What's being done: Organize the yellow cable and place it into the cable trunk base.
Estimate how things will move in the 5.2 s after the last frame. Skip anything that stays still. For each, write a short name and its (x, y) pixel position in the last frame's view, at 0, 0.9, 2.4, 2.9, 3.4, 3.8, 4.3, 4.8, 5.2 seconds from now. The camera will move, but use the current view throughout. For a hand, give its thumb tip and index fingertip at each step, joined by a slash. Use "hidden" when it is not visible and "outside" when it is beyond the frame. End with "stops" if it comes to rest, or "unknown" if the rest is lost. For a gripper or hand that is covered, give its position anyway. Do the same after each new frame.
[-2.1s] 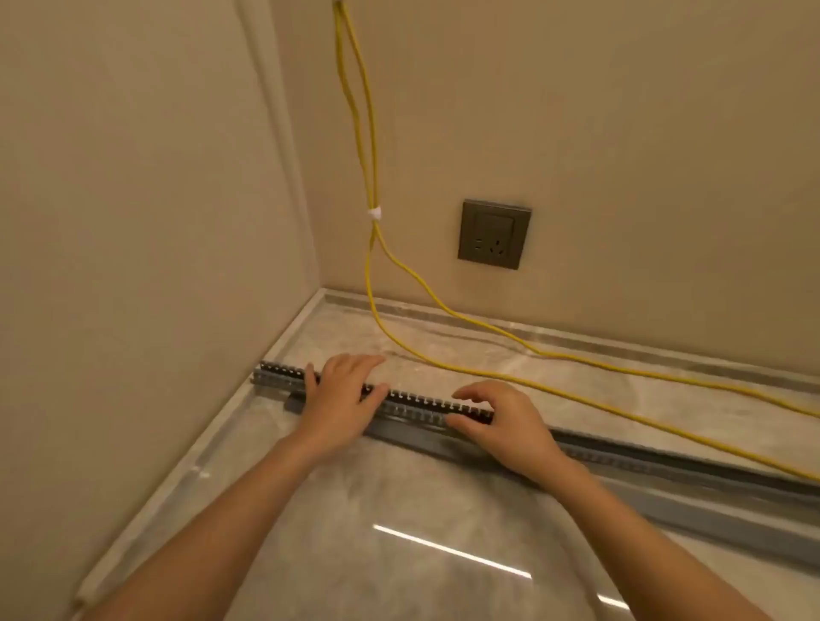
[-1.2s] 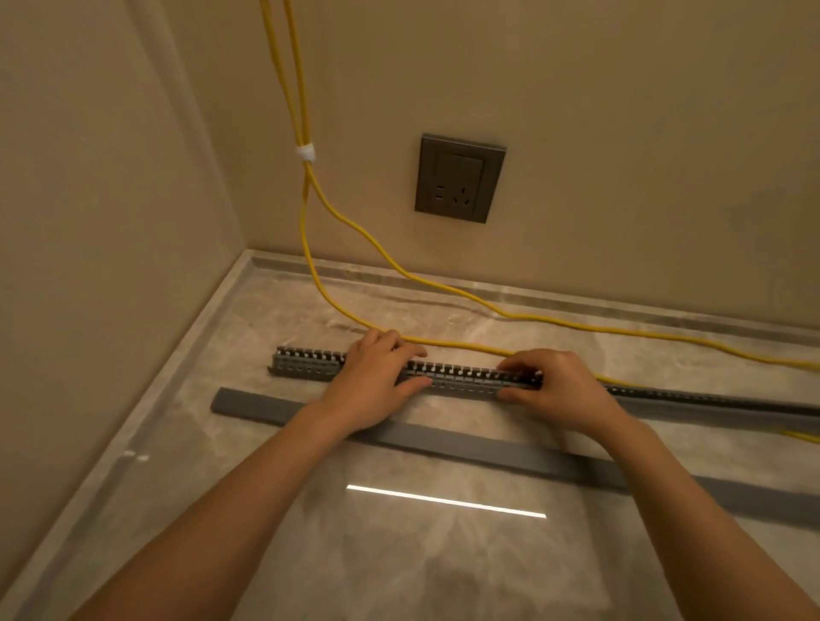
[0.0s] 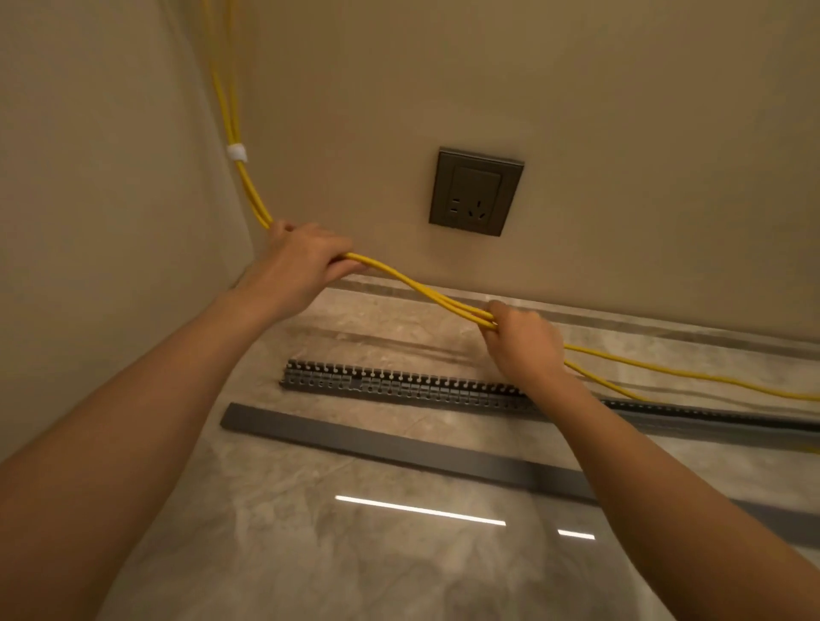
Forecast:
yellow cable bundle: (416, 286) (364, 354) (361, 389) (380, 397) (409, 399) (373, 394) (545, 411) (595, 422) (610, 427)
left hand: (361, 260)/(344, 268) (273, 344)/(249, 333) (285, 376)/(282, 362) (317, 383)/(293, 351) (411, 424)/(401, 400) (464, 425)/(458, 398) (493, 406)/(479, 403) (488, 416)/(475, 419) (496, 406)/(480, 405)
right hand: (485, 315)/(487, 314) (416, 357)/(420, 345) (430, 396)/(424, 381) (430, 418)/(414, 376) (425, 423)/(418, 373) (480, 398)/(459, 378) (564, 402)/(556, 390) (600, 419)/(628, 408) (622, 441)/(616, 412)

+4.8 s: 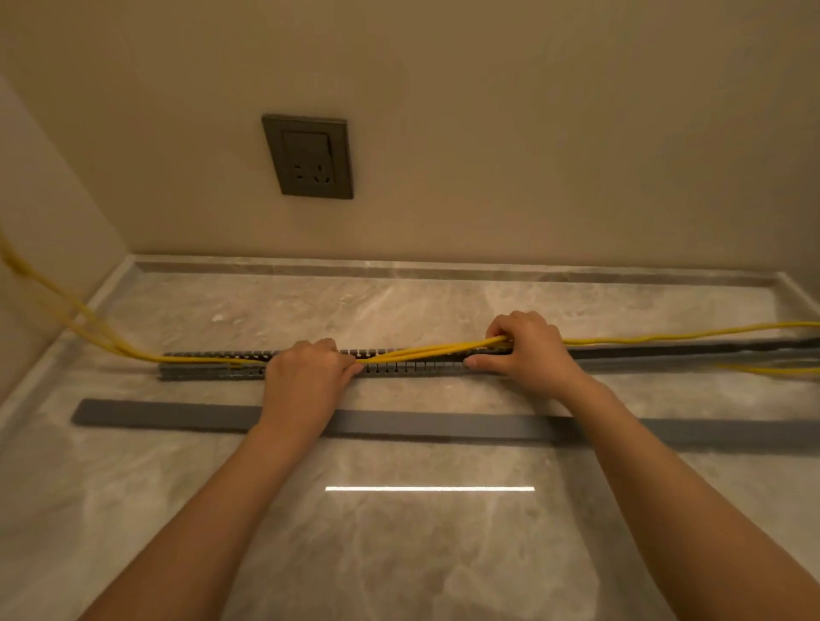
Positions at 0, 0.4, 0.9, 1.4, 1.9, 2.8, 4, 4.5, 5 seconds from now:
yellow cable bundle: (410, 353) (414, 355) (424, 357) (465, 359) (450, 360) (561, 348) (577, 355) (583, 360) (561, 360)
left hand: (355, 372)/(343, 376) (360, 361)/(348, 362) (360, 355)/(351, 357) (443, 385)/(438, 351) (447, 379)/(435, 350) (554, 376)/(545, 352) (564, 385)/(548, 353) (565, 382)/(546, 350) (646, 381)/(633, 348)
right hand: (462, 360)/(489, 347) (481, 377)/(478, 352) (475, 385)/(472, 338) (453, 409)/(446, 347) (450, 401)/(455, 341) (618, 318)/(604, 341) (641, 345)/(654, 340) (645, 371)/(629, 347) (649, 372)/(630, 340)

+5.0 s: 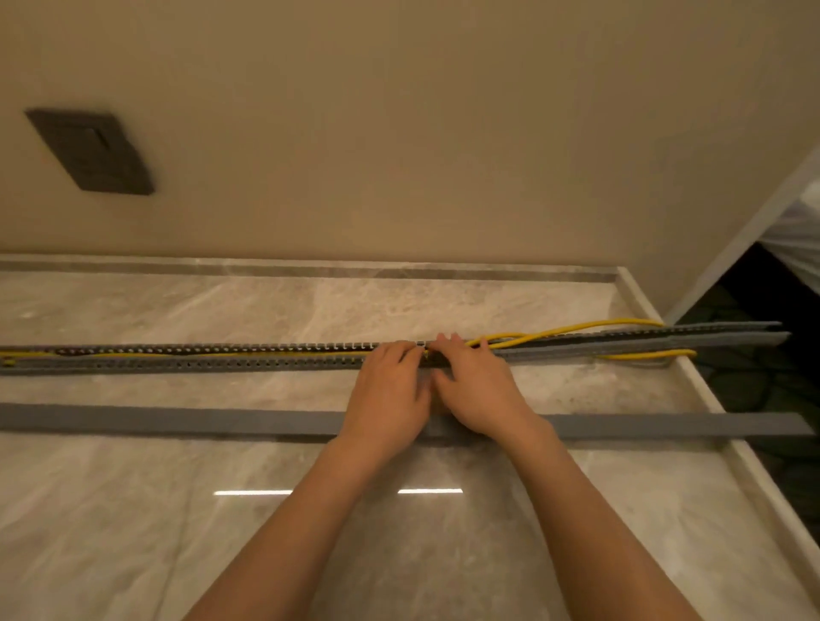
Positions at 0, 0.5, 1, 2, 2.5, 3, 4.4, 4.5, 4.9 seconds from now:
yellow cable bundle: (346, 355) (480, 341) (486, 344) (507, 355) (501, 356) (508, 360) (555, 365) (559, 364) (545, 364)
left hand: (424, 374)/(423, 342) (479, 372)/(462, 334) (458, 379)/(456, 351) (435, 386)/(451, 373) (453, 388)/(454, 367) (467, 380)/(462, 352) (551, 389)/(540, 357) (550, 389)/(544, 355) (551, 377)/(540, 361)
right hand: (436, 365)/(430, 334) (515, 345)/(501, 329) (679, 307)/(670, 319) (673, 334)/(679, 331) (608, 339)/(658, 355) (625, 334)/(654, 340) (573, 385)/(579, 351) (576, 383)/(582, 358) (558, 388)/(567, 370)

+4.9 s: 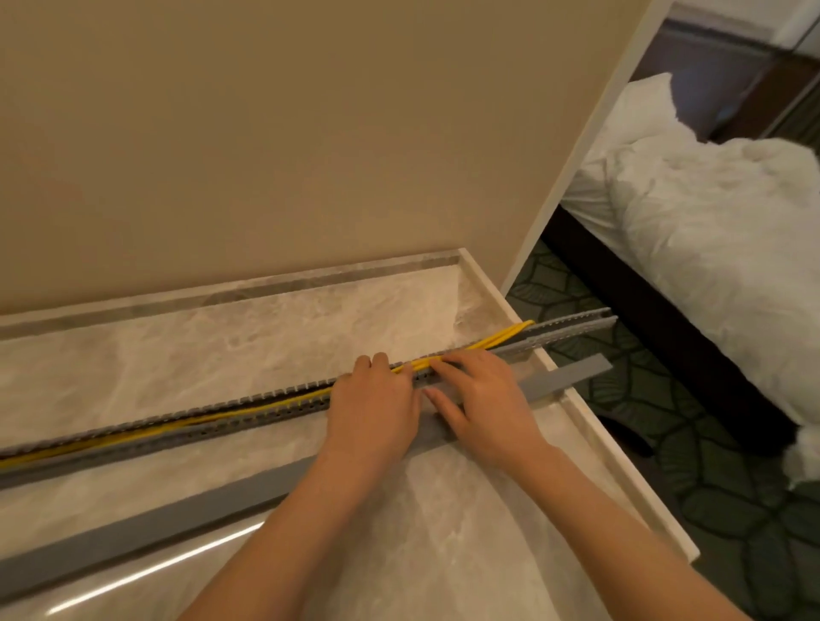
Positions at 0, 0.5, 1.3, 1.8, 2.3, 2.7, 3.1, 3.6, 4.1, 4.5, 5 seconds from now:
yellow cable bundle: (413, 368) (376, 373) (374, 361) (379, 365) (399, 349) (408, 343) (417, 340) (405, 341) (405, 343) (405, 351) (408, 356)
left hand: (420, 380)/(408, 364) (422, 359)/(396, 367) (502, 354)/(487, 341) (497, 360)/(485, 362) (495, 341)/(472, 355) (492, 340)/(471, 358) (493, 335)/(473, 360) (494, 337)/(470, 357) (492, 340)/(473, 359) stops
right hand: (428, 389)/(433, 367) (448, 377)/(449, 371) (555, 257)/(528, 310) (521, 319)/(515, 331) (582, 277)/(582, 290) (595, 287)/(594, 305) (614, 305)/(609, 304) (562, 362)/(554, 327) (550, 353)/(545, 339) (548, 355)/(540, 337) (575, 351)/(560, 336)

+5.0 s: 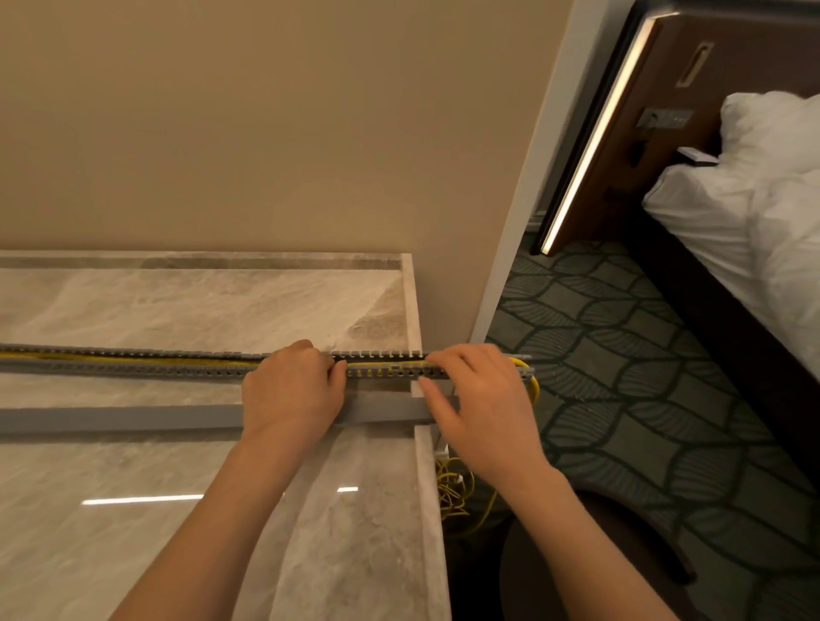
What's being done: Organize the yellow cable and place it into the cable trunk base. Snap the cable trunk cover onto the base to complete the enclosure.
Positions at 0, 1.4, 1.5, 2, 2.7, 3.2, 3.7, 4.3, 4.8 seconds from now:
yellow cable bundle: (378, 365) outside stops
flat gray cable trunk cover: (224, 416) (224, 416) (224, 416) (224, 416) (224, 416) (93, 422) (127, 397) (180, 355) (185, 350)
left hand: (339, 350)/(318, 366) outside outside outside outside outside outside outside outside
right hand: (424, 377)/(429, 358) (104, 500)/(116, 468) outside outside outside outside outside outside outside

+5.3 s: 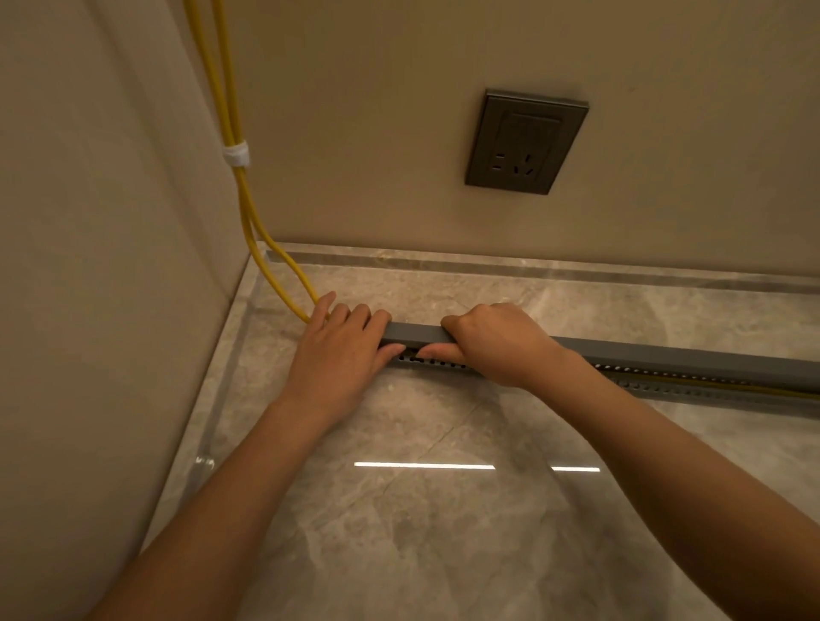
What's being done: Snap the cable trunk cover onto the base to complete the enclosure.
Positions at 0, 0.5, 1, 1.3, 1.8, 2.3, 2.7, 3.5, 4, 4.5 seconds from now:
gray slotted cable trunk base: (615, 379) (615, 379) (615, 379) (560, 394) (575, 413) (550, 420) (592, 452) (474, 428) (443, 404) (454, 391)
flat gray cable trunk cover: (589, 350) (589, 356) (580, 356) (571, 354) (575, 350) (570, 351) (583, 353) (632, 343) (617, 346) (651, 340)
left hand: (397, 342)/(377, 328) (400, 344)/(381, 323) (400, 341)/(386, 317) (337, 323)/(334, 323) (350, 352)/(341, 330) (341, 350)/(335, 301) (304, 329)/(336, 327) (301, 325)/(340, 309) (302, 312)/(334, 303) (302, 311)/(346, 291)
right hand: (420, 347)/(461, 338) (422, 349)/(456, 330) (412, 353)/(413, 325) (411, 347)/(409, 323) (410, 345)/(405, 333) (394, 370)/(396, 340) (400, 380)/(392, 351) (391, 339)/(383, 340) (386, 347)/(377, 326) (389, 337)/(384, 314)

